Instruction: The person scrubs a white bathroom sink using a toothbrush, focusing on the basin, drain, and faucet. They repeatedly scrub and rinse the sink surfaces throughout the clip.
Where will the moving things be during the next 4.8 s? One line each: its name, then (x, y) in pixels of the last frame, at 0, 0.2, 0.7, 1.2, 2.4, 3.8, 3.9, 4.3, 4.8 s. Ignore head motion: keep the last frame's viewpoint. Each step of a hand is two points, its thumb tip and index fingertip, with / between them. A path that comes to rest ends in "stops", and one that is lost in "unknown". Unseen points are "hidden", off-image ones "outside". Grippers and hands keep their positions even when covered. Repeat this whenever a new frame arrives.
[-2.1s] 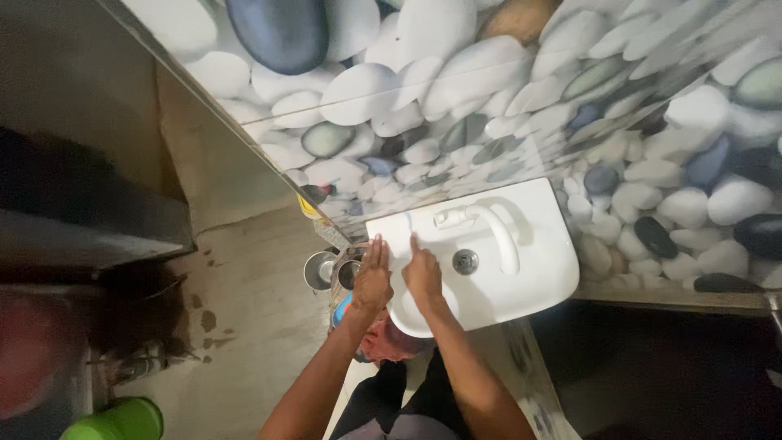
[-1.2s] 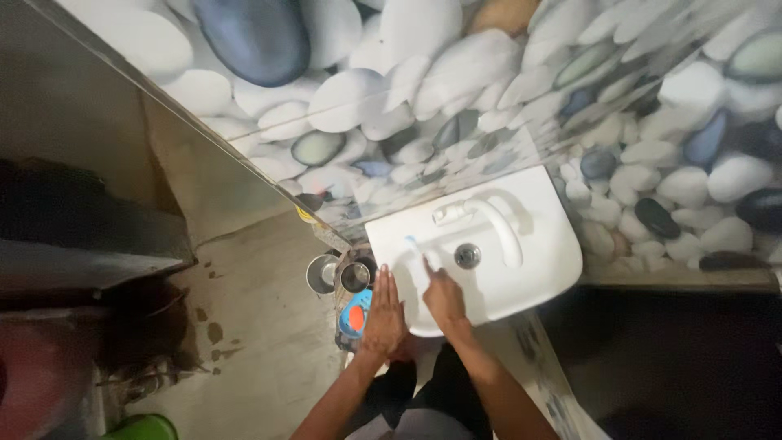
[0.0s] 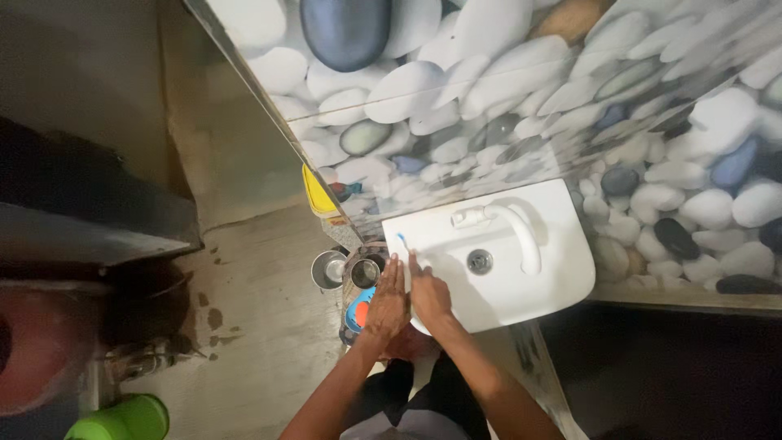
blue and white toothbrush: (409, 251) (438, 230) (443, 245) (423, 245) (459, 242) (550, 228) (586, 213) (586, 205) (580, 201)
left hand: (407, 296)/(398, 263) (407, 293)/(396, 262) (408, 293)/(399, 263) (405, 289)/(397, 258) (411, 269)/(403, 238) (491, 243)/(477, 222) (489, 243)/(470, 226) (492, 241)/(477, 223) (494, 241)/(480, 221)
right hand: (420, 282)/(417, 253) (442, 264)/(443, 232) (442, 265)/(444, 267) (423, 270)/(425, 270) (453, 255)/(454, 257) (555, 236)/(552, 238) (580, 226)/(580, 221) (592, 226)/(593, 208) (578, 224)/(580, 200)

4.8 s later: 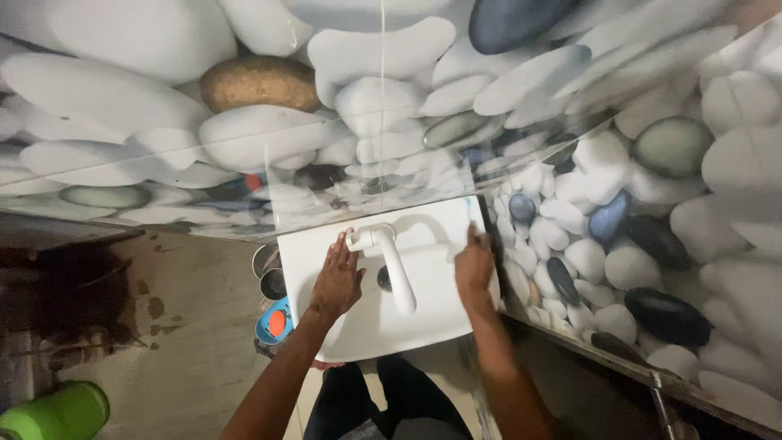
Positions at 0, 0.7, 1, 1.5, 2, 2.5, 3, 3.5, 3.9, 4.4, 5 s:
blue and white toothbrush: (470, 221) (402, 232) (421, 235) (443, 242) (411, 248) (410, 246) (426, 255) (472, 253) (481, 239) (481, 235) (483, 244)
right hand: (467, 246)/(470, 220) (415, 257)/(412, 229) (436, 256)/(437, 228) (452, 266)/(455, 240) (428, 278)/(422, 249) (424, 282)/(426, 251) (430, 273)/(433, 278) (462, 268)/(461, 269) (467, 250)/(474, 250) (479, 263)/(482, 241) (489, 277)/(490, 251)

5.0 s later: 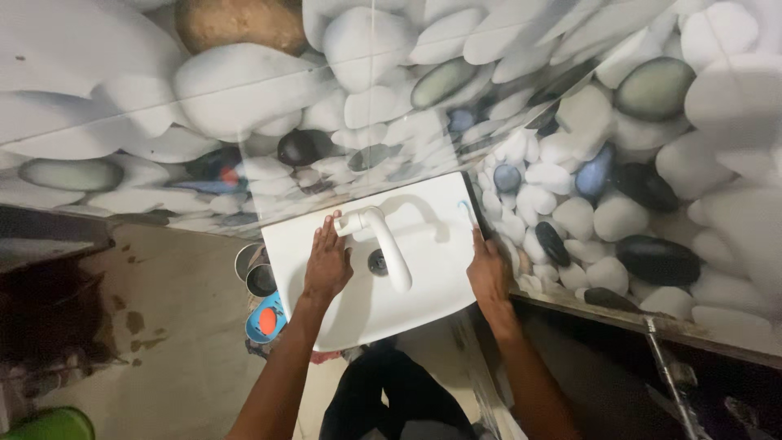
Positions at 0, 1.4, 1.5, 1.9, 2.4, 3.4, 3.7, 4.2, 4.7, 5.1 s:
blue and white toothbrush: (472, 221) (456, 209) (462, 212) (472, 208) (418, 234) (365, 251) (356, 250) (358, 251) (327, 253) (378, 252)
left hand: (349, 251)/(342, 233) (432, 240)/(431, 212) (430, 240)/(430, 212) (429, 244)/(429, 213) (354, 279)/(355, 247) (302, 287)/(302, 245) (290, 288)/(284, 246) (290, 286)/(285, 249) (292, 290)/(287, 250) (299, 285)/(286, 249)
right hand: (480, 253)/(478, 228) (462, 240)/(466, 213) (467, 243)/(468, 217) (471, 237)/(473, 211) (421, 254)/(425, 256) (360, 267)/(360, 271) (348, 266)/(349, 273) (351, 261)/(358, 270) (333, 270)/(341, 274) (385, 277)/(388, 273)

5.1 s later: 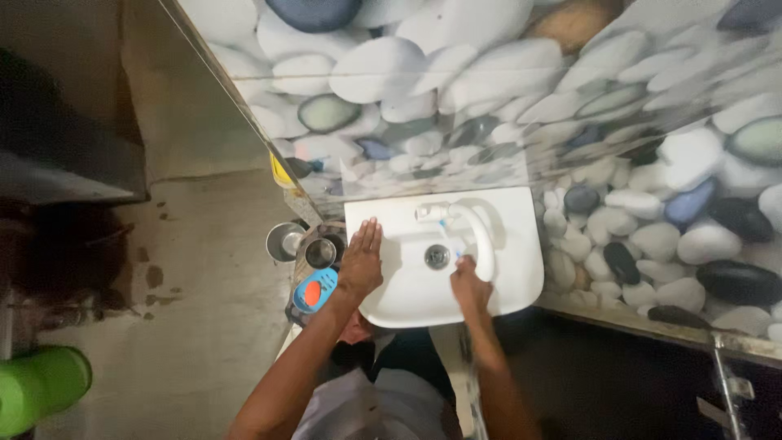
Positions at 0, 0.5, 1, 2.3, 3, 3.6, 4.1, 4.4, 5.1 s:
blue and white toothbrush: (452, 244) (458, 242) (472, 231) (494, 191) (519, 191) (534, 200) (500, 219) (504, 231) (436, 227)
left hand: (380, 261)/(376, 225) (389, 261)/(381, 225) (433, 252)/(421, 216) (426, 239)/(425, 207) (427, 234)/(425, 204) (428, 234)/(424, 203) (421, 241)/(422, 206) (412, 245)/(409, 208) (386, 247)/(382, 212)
right hand: (456, 268)/(457, 266) (462, 253)/(464, 256) (470, 245)/(474, 246) (501, 195)/(521, 206) (522, 194)/(534, 208) (530, 206)/(534, 220) (515, 226)/(518, 241) (503, 234)/(504, 253) (434, 235)/(429, 246)

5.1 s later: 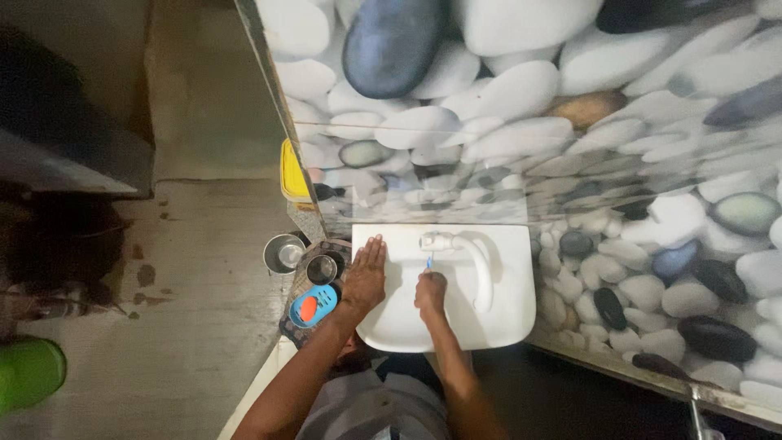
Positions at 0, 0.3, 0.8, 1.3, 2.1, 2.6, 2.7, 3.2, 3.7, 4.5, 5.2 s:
blue and white toothbrush: (429, 263) (404, 257) (419, 265) (430, 279) (445, 269) (441, 274) (434, 270) (444, 273) (442, 275) (449, 285) (445, 269)
left hand: (380, 277)/(380, 243) (378, 278)/(380, 245) (374, 281)/(375, 245) (383, 285)/(383, 255) (421, 253)/(427, 234) (424, 255)/(428, 241) (425, 256)/(428, 237) (428, 257)/(433, 240) (430, 254)/(430, 241) (436, 253)/(438, 240) (429, 254)/(437, 237)
right hand: (426, 271)/(420, 281) (403, 266)/(401, 275) (416, 280)/(413, 286) (431, 297)/(428, 300) (444, 279)/(439, 284) (435, 288)/(432, 291) (436, 286)/(432, 292) (444, 284)/(438, 295) (442, 282)/(434, 297) (441, 303)/(441, 310) (447, 274)/(451, 291)

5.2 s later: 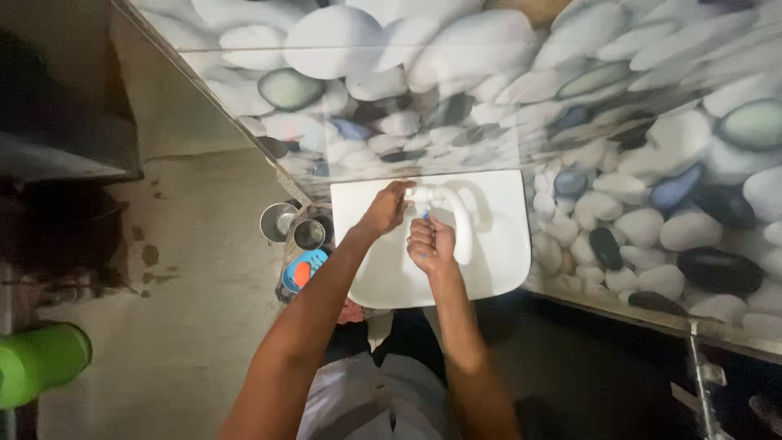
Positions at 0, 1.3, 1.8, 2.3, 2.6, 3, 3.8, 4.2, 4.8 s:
blue and white toothbrush: (426, 215) (427, 219) (418, 224) (412, 225) (405, 218) (401, 217) (411, 218) (411, 210) (410, 218)
left hand: (407, 201)/(413, 182) (404, 208)/(409, 189) (403, 208)/(410, 185) (388, 190)/(405, 186) (379, 185)/(404, 185) (376, 180)/(405, 185) (398, 185)/(409, 183) stops
right hand: (429, 221)/(434, 238) (426, 232)/(423, 240) (421, 236)/(413, 247) (416, 238)/(409, 246) (410, 238)/(410, 242) (405, 228)/(409, 238) (412, 238)/(412, 222) (414, 231)/(413, 222) (420, 235)/(419, 232)

